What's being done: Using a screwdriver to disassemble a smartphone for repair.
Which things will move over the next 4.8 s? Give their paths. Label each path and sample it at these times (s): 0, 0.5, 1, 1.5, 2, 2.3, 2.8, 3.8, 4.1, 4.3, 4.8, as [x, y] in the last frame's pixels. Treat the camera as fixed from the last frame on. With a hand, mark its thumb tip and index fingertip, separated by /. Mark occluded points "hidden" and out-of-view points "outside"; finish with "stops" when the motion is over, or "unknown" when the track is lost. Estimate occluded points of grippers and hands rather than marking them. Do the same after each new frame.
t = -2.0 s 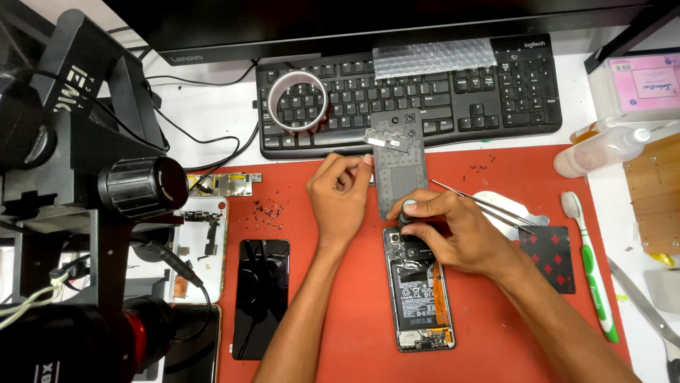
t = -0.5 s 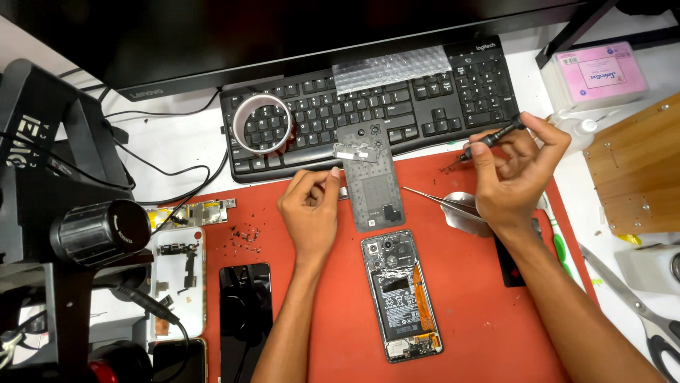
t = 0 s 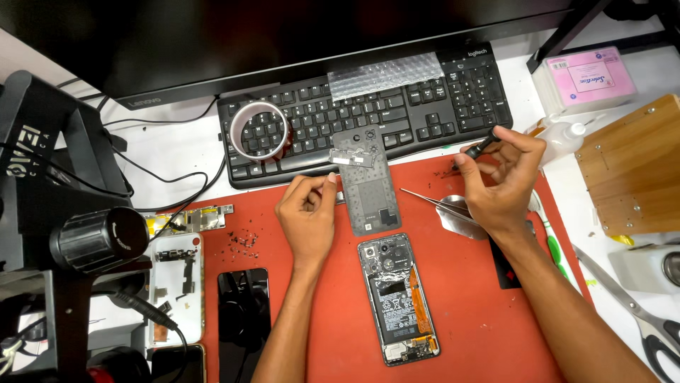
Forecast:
dark precision screwdriver: [477, 149] [477, 148] [440, 169] [423, 178] [424, 179] [424, 182] [413, 191] [367, 232] [364, 236] [355, 235] [353, 235]
left hand: [329, 178]/[332, 182] [329, 179]/[333, 183] [385, 208]/[378, 195] [380, 205]/[382, 203] [381, 205]/[382, 207] [379, 203]/[382, 206] [367, 205]/[364, 190] [316, 177]/[323, 176] stops
right hand: [462, 153]/[502, 128] [464, 151]/[504, 126] [442, 163]/[475, 140] [422, 178]/[458, 150] [418, 182]/[459, 151] [415, 193]/[462, 156] [409, 200]/[448, 167] [360, 243]/[359, 229] [358, 249]/[357, 237] [357, 244]/[349, 235] [348, 250]/[347, 232]

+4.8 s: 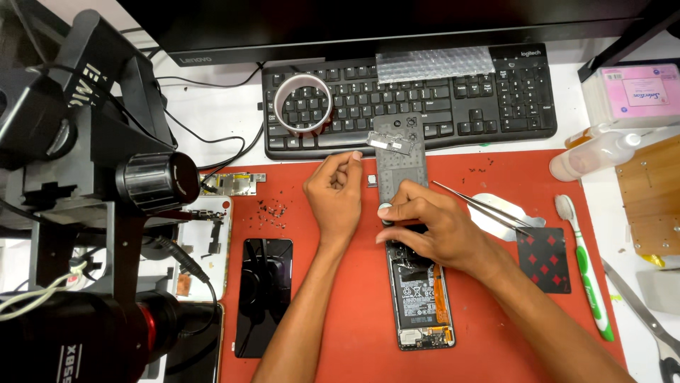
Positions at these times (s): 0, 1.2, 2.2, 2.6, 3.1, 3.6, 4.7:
right hand: [379, 231]/[382, 214] [396, 227]/[399, 213] [402, 222]/[399, 212] [395, 228]/[401, 212] [396, 227]/[401, 211] [394, 228]/[399, 212] [391, 230]/[396, 215]

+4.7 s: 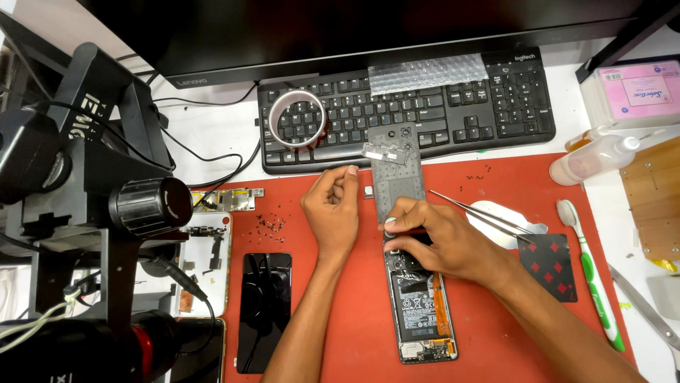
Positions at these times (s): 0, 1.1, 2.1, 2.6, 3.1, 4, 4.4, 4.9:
dark precision screwdriver: [390, 229] [390, 230] [388, 229] [388, 229] [426, 190] [510, 132] [486, 141] [447, 171]
left hand: [348, 172]/[356, 170] [348, 172]/[357, 170] [350, 172]/[359, 171] [350, 171]/[358, 171] [349, 171]/[357, 170] [352, 170]/[359, 175] [389, 191]/[392, 181] [408, 202]/[408, 200]
right hand: [388, 242]/[392, 227] [393, 243]/[393, 232] [385, 242]/[387, 230] [385, 243]/[388, 230] [420, 200]/[436, 163] [499, 139]/[532, 105] [476, 144]/[519, 110] [439, 171]/[484, 139]

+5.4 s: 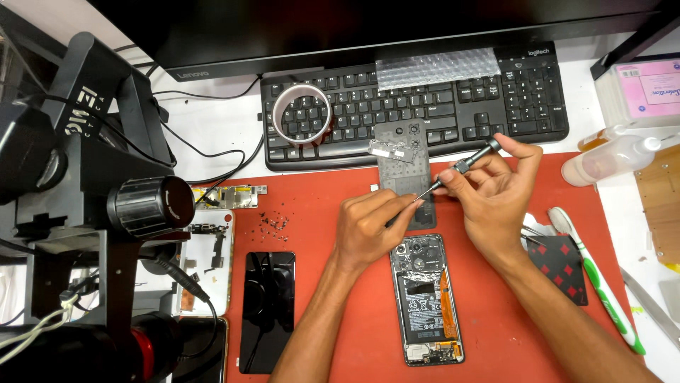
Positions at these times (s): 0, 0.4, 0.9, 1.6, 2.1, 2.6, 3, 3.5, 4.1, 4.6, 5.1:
dark precision screwdriver: [459, 168] [452, 176] [448, 179] [405, 230] [398, 236] [398, 243] [400, 246] [400, 248] [404, 242] [400, 246] [405, 240]
left hand: [415, 201]/[417, 201] [412, 199]/[415, 201] [419, 206]/[409, 186] [356, 173]/[371, 177] [355, 172]/[370, 177] [356, 173]/[371, 177] [355, 172]/[369, 177] [356, 172]/[370, 175] [355, 172]/[369, 176] [358, 176]/[358, 177] [362, 181]/[358, 176]
right hand: [447, 172]/[499, 136] [437, 188]/[493, 146] [441, 190]/[494, 153] [397, 248]/[408, 214] [389, 252]/[390, 225] [396, 256]/[392, 242] [397, 263]/[397, 247] [392, 261]/[399, 244] [397, 258]/[408, 239] [399, 258]/[402, 244] [400, 256]/[409, 233]

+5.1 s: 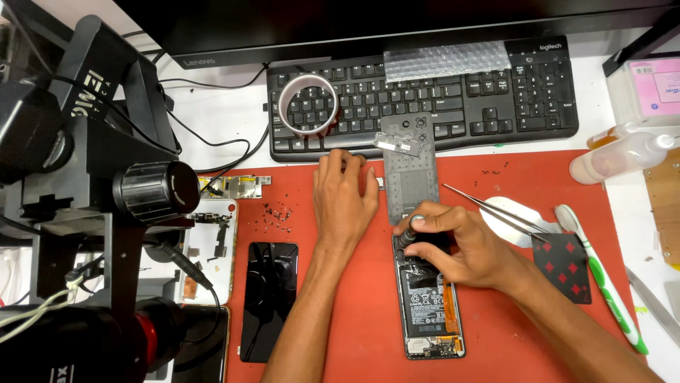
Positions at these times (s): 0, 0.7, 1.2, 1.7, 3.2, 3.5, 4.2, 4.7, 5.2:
dark precision screwdriver: [410, 233] [405, 237] [403, 242] [402, 235] [461, 196] [561, 133] [554, 133] [552, 133] [481, 167]
left hand: [368, 174]/[364, 169] [369, 173]/[365, 168] [368, 173]/[364, 168] [368, 173]/[364, 168] [369, 174]/[364, 169] [369, 169]/[365, 167] [370, 170]/[364, 166] [371, 170]/[368, 168] [433, 202]/[420, 190]
right hand: [404, 249]/[414, 226] [404, 246]/[401, 235] [402, 255]/[402, 242] [398, 251]/[402, 237] [461, 202]/[495, 175] [565, 133]/[608, 116] [554, 134]/[589, 112] [555, 136]/[593, 116] [485, 170]/[522, 147]

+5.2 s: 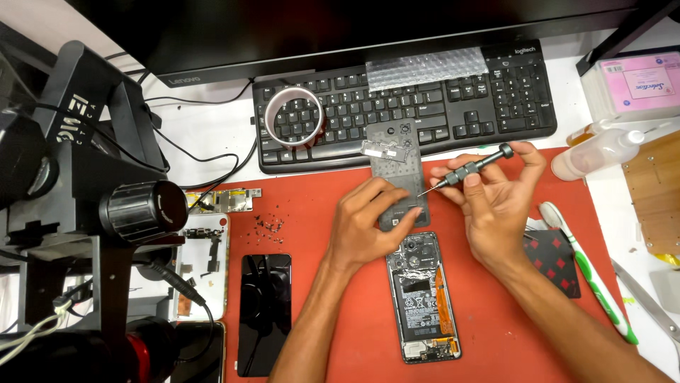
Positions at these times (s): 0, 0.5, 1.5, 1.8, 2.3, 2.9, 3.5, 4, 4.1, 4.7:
dark precision screwdriver: [465, 170] [459, 175] [460, 175] [460, 176] [423, 216] [405, 238] [404, 230] [403, 227] [402, 227] [395, 248]
left hand: [420, 207]/[407, 195] [412, 198]/[410, 201] [411, 199]/[410, 201] [407, 199]/[408, 202] [356, 185]/[353, 191] [360, 183]/[353, 186] stops
right hand: [469, 172]/[503, 149] [462, 176]/[494, 155] [463, 176]/[499, 160] [463, 177]/[498, 158] [422, 224]/[446, 189] [397, 255]/[406, 226] [397, 248]/[409, 208] [395, 245]/[408, 201] [395, 245]/[407, 203] [390, 269]/[389, 247]

